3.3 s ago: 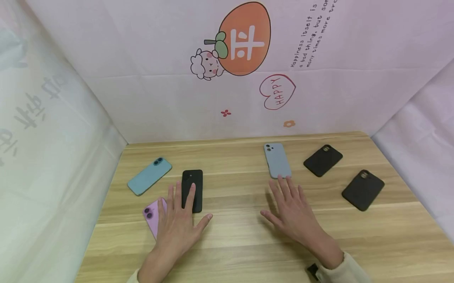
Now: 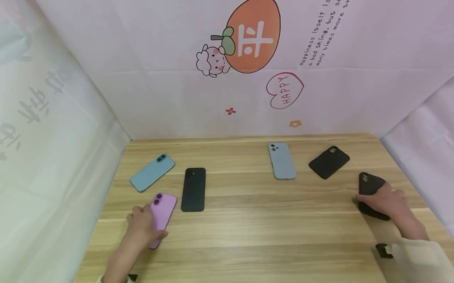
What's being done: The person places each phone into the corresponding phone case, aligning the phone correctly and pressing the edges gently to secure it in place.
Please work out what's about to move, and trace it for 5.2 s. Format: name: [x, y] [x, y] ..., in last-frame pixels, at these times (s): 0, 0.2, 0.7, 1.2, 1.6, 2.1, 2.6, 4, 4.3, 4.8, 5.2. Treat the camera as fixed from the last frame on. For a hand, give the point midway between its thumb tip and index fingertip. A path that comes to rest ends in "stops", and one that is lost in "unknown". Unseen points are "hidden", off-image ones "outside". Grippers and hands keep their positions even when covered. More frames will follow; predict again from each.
pink phone: [159, 220] [159, 220] [159, 216] [154, 208] [158, 197] [188, 198] [212, 199] [246, 206] [247, 203] [246, 202] hidden
black phone case: [375, 196] [373, 193] [371, 192] [368, 189] [361, 182] [332, 184] [303, 186] [249, 195] [248, 197] [246, 199] [246, 201]
left hand: [160, 220] [160, 220] [162, 215] [156, 203] [160, 189] [188, 183] [212, 184] [247, 182] stops
right hand: [376, 192] [377, 192] [380, 190] [375, 187] [366, 179] [337, 183] [303, 181] [250, 186] [248, 187] [251, 187] [259, 183]

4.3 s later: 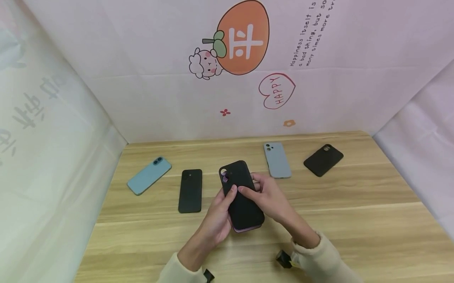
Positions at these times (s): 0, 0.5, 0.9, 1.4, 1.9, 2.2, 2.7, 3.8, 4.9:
black phone case: [242, 195] [241, 197] [241, 199] [243, 204] [248, 209] [248, 211] [247, 211] [242, 207] [245, 206]
left hand: [242, 181] [242, 183] [243, 183] [247, 187] [254, 195] [256, 196] [253, 195] [249, 192] [249, 192]
right hand: [243, 186] [245, 186] [253, 182] [256, 172] [246, 178] [245, 180] [246, 179] [253, 179] [257, 178]

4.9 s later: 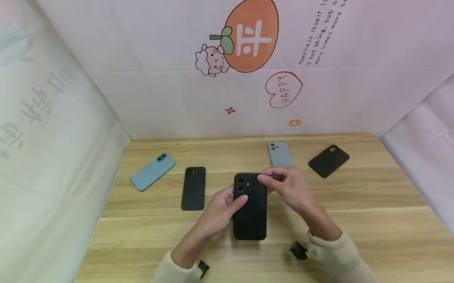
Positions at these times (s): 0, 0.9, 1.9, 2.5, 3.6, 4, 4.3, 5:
black phone case: [250, 206] [237, 190] [243, 207] [246, 206] [242, 195] [243, 196] [244, 197] [240, 195]
left hand: [254, 192] [237, 177] [239, 188] [243, 189] [233, 181] stops
right hand: [262, 178] [254, 195] [262, 211] [262, 199] [268, 182] [269, 184] [269, 185] [265, 195]

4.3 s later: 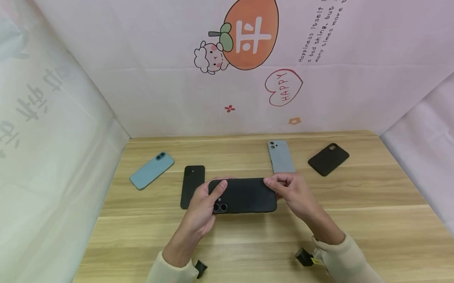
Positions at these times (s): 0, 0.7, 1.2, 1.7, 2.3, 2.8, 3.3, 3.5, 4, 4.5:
black phone case: [243, 196] [240, 194] [238, 193] [238, 193] [239, 193] [239, 187] [244, 205] [246, 214] [246, 209] [248, 214]
left hand: [233, 180] [231, 179] [229, 178] [228, 177] [228, 177] [227, 176] [239, 189] [245, 197] [242, 197] [242, 210]
right hand: [269, 184] [265, 194] [261, 205] [261, 206] [261, 207] [257, 203] [260, 202] [256, 208] [259, 208] [261, 214]

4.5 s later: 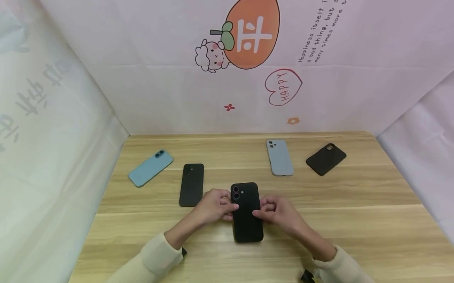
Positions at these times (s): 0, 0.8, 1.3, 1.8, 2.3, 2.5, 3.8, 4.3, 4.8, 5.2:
black phone: [192, 185] [192, 185] [192, 185] [192, 185] [192, 185] [192, 185] [192, 182] [193, 182] [194, 173] [203, 178]
light blue phone case: [280, 157] [280, 157] [280, 157] [280, 157] [280, 157] [280, 157] [280, 161] [277, 159] [275, 158] [266, 157]
left hand: [241, 208] [240, 212] [237, 208] [235, 199] [202, 173] [195, 176] [198, 180] [199, 174] [198, 162] [205, 163]
right hand: [260, 212] [257, 216] [259, 216] [262, 209] [288, 170] [292, 163] [284, 162] [281, 154] [279, 152] [268, 154]

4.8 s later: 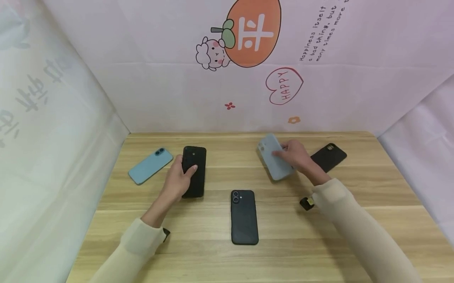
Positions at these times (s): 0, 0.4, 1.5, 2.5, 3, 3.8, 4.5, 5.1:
black phone: [193, 171] [202, 176] [226, 186] [234, 186] hidden hidden hidden hidden
light blue phone case: [275, 157] [265, 156] [243, 170] [233, 179] [230, 183] [241, 198] [243, 202] [236, 195]
left hand: [197, 161] [205, 162] [230, 167] [232, 166] [232, 167] [246, 182] [248, 185] [241, 181]
right hand: [279, 151] [269, 153] [245, 166] [236, 176] [247, 163] [239, 166] [238, 170] [248, 168]

